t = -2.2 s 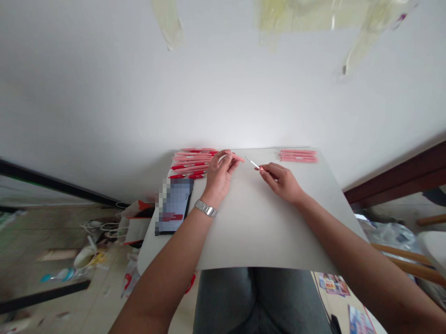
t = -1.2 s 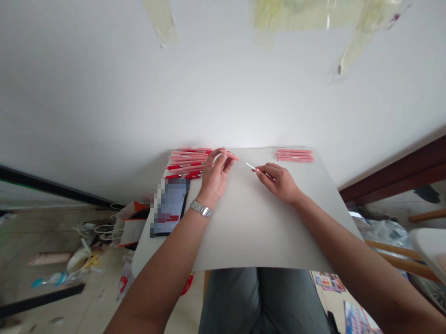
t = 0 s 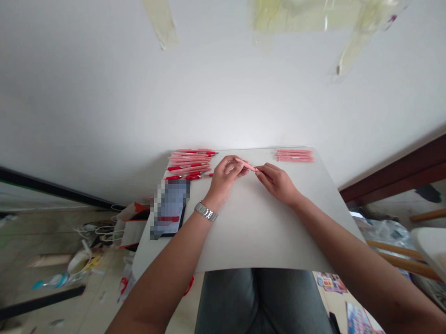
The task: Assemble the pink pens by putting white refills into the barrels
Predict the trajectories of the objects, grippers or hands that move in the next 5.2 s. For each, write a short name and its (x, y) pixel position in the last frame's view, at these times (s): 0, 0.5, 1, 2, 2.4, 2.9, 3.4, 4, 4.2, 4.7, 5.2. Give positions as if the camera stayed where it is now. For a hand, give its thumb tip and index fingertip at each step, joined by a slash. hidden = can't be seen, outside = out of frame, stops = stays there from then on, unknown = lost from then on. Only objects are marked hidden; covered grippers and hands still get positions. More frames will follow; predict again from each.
left hand: (243, 164)/(241, 163) (244, 164)/(241, 162) (243, 163)/(245, 161) (240, 162)/(243, 160) (239, 160)/(242, 158) (238, 160)/(242, 156) (236, 158)/(240, 155) stops
right hand: (258, 174)/(252, 174) (258, 174)/(255, 164) (259, 169)/(258, 173) (260, 169)/(258, 174) (258, 172)/(258, 167) (261, 168)/(257, 175) (258, 172)/(260, 173) (256, 174)/(259, 166) (259, 171)/(261, 170) (257, 174)/(261, 165) (262, 168)/(262, 172)

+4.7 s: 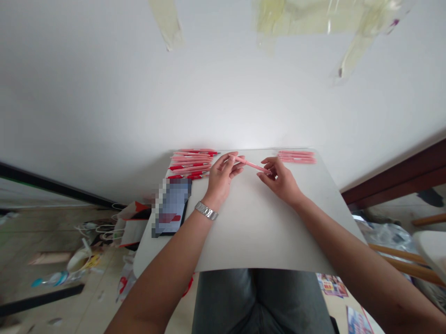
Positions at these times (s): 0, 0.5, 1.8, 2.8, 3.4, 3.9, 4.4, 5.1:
pink pen barrel: (254, 166) (253, 164) (252, 162) (259, 159) (259, 159) (261, 159) (271, 177) (271, 181)
left hand: (234, 156)/(237, 155) (236, 157)/(239, 155) (235, 157)/(238, 154) (242, 163)/(241, 160) (242, 163)/(242, 160) (243, 163)/(242, 160) (266, 190)/(267, 191) (269, 194)/(269, 195)
right hand: (258, 174)/(262, 165) (264, 168)/(264, 173) (264, 165)/(263, 169) (279, 153)/(273, 155) (279, 153)/(273, 155) (281, 152)/(274, 155) (282, 153)/(274, 159) (280, 159)/(276, 157)

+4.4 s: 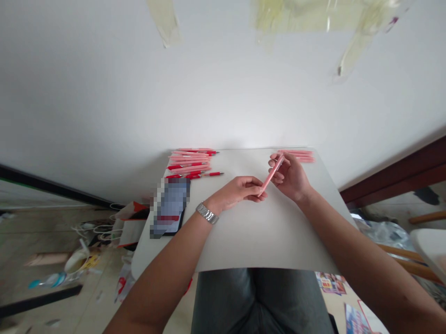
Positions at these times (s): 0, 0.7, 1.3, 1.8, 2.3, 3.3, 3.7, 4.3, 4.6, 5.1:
pink pen barrel: (270, 176) (270, 180) (271, 180) (267, 165) (268, 159) (292, 158) (295, 163) stops
left hand: (265, 190)/(266, 191) (268, 194)/(269, 194) (267, 193)/(268, 193) (258, 179)/(260, 177) (260, 178)/(260, 175) (253, 172)/(253, 175) stops
right hand: (281, 152)/(273, 158) (279, 158)/(275, 156) (280, 158)/(277, 155) (284, 150)/(275, 153) (268, 161)/(266, 163) (295, 161)/(291, 159) (299, 167)/(297, 166) (298, 167)/(294, 164) stops

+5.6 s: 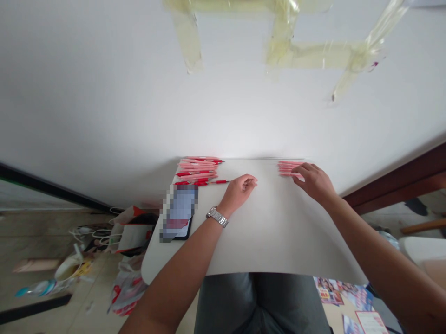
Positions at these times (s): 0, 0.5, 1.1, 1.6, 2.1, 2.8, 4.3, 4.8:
left hand: (258, 182)/(257, 184) (258, 181)/(258, 183) (258, 182)/(258, 184) (257, 181)/(257, 182) (214, 175)/(217, 172) (209, 176)/(208, 176) (275, 162)/(277, 159) (274, 164)/(273, 162)
right hand: (295, 176)/(292, 173) (270, 174)/(270, 176) (262, 175)/(264, 178) (262, 175)/(263, 178) (263, 175)/(263, 178) (262, 175)/(263, 178) (266, 176)/(266, 176) (264, 176)/(267, 178)

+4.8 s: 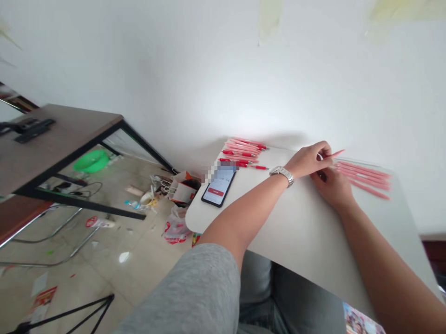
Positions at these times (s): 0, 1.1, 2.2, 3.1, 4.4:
pink pen barrel: (332, 155) (297, 163) stops
left hand: (329, 161)/(328, 158) (297, 157)/(297, 156) (298, 159)/(302, 168) (298, 159)/(303, 164) (301, 163)/(304, 167)
right hand: (311, 173)/(313, 176) (303, 174)/(297, 176) (301, 175)/(300, 177) (302, 175)/(306, 177) (307, 172)/(302, 172)

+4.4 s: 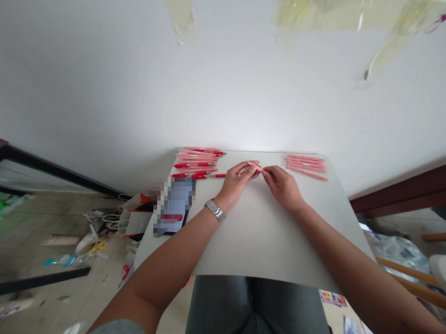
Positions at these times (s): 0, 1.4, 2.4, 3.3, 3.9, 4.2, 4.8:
pink pen barrel: (256, 168) (257, 169) (255, 167) (246, 162) (244, 165) (245, 164) (246, 172)
left hand: (257, 167)/(261, 170) (256, 167)/(259, 166) (253, 164)/(255, 163) (245, 159)/(248, 160) (246, 160)/(247, 161) (250, 166)/(250, 159) (249, 174)/(251, 173)
right hand: (264, 174)/(261, 173) (263, 178)/(264, 173) (265, 177)/(265, 172) (266, 175)/(266, 174) (269, 172)/(270, 172) stops

